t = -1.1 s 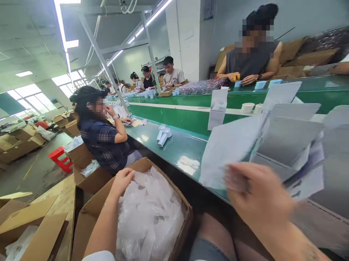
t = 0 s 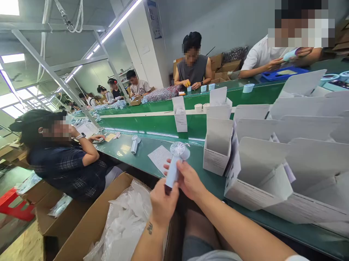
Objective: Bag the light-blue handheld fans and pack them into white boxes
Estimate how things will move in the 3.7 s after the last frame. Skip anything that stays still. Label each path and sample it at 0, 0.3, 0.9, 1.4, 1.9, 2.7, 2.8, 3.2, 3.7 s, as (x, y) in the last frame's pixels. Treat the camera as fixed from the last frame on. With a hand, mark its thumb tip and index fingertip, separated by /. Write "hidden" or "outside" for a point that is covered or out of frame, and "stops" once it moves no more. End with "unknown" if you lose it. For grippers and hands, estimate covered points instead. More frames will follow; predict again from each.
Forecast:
light-blue handheld fan: (174, 165) (199, 193) (194, 204) (193, 209) (189, 202) (171, 160) (170, 156) (176, 119) (199, 125)
translucent plastic bag: (161, 158) (165, 159) (170, 165) (161, 181) (161, 193) (170, 164) (170, 155) (175, 119) (198, 126)
white product box: (217, 149) (217, 149) (217, 149) (217, 149) (217, 149) (217, 149) (217, 149) (218, 138) (219, 132)
left hand: (169, 182)/(165, 179) (175, 176)/(173, 172) (168, 187)/(176, 186) (180, 198)/(187, 197) (175, 185)/(182, 182) (174, 173)/(161, 142) (184, 180)/(172, 147) (166, 106)/(162, 106) (200, 107)/(185, 107)
right hand: (176, 160)/(172, 162) (196, 189)/(191, 180) (187, 201)/(184, 187) (184, 196)/(187, 195) (180, 194)/(184, 195) (171, 169)/(171, 159) (172, 167)/(171, 155) (211, 171)/(203, 146) (214, 172)/(203, 146)

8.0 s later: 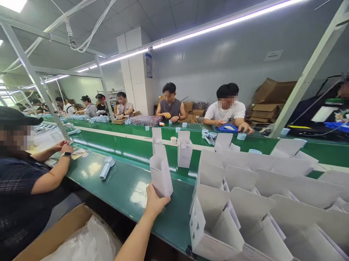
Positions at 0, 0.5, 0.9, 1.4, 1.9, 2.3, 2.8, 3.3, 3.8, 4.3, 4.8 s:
light-blue handheld fan: (107, 167) (107, 167) (109, 195) outside outside outside outside outside outside outside outside
white product box: (161, 175) (174, 187) stops
left hand: (167, 199)/(156, 184) (121, 176)/(117, 170) unknown

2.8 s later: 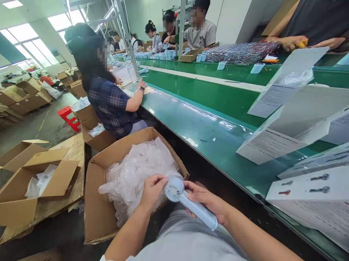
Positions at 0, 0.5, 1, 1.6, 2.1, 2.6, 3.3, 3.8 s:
light-blue handheld fan: (189, 202) (196, 207) (202, 214) (203, 207) (205, 179) (207, 146) (340, 89) (321, 106)
translucent plastic bag: (167, 181) (173, 177) (185, 173) (183, 180) (186, 174) (211, 147) outside (339, 101)
white product box: (284, 132) (284, 132) (284, 132) (284, 132) (284, 132) (284, 132) (274, 123) (271, 124)
left hand: (168, 179)/(168, 181) (170, 181)/(169, 182) (184, 187)/(185, 191) (190, 197)/(198, 198) (183, 158)/(178, 156) (215, 155)/(200, 133) outside outside/(342, 91)
right hand: (188, 195)/(179, 185) (195, 199)/(185, 193) (196, 207)/(189, 199) (196, 195)/(193, 183) unknown

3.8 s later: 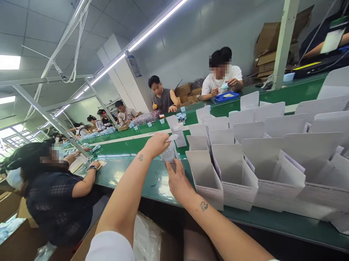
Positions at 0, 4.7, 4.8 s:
left hand: (169, 143)/(167, 145) outside outside

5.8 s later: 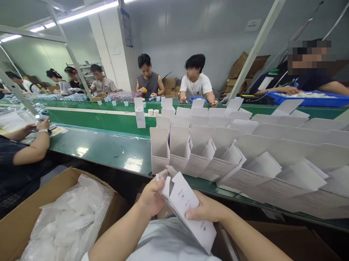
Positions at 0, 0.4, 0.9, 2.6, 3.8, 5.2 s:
white folding box with fan picture: (187, 209) (175, 193) (178, 198) (187, 188) (201, 203) (205, 214)
left hand: (167, 183)/(170, 174) (178, 187)/(167, 171) (175, 188)/(172, 184) (176, 173)/(180, 167) (191, 185)/(193, 173) (201, 199)/(200, 180)
right hand: (188, 221)/(173, 195) (175, 209)/(180, 177) (181, 207)/(177, 194) unknown

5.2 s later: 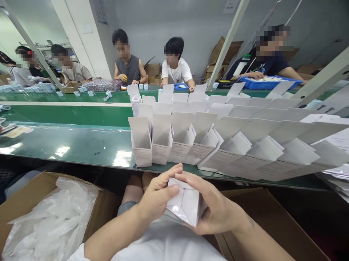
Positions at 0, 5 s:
white folding box with fan picture: (184, 202) (113, 148)
left hand: (181, 188)/(180, 168) (106, 133)/(107, 135)

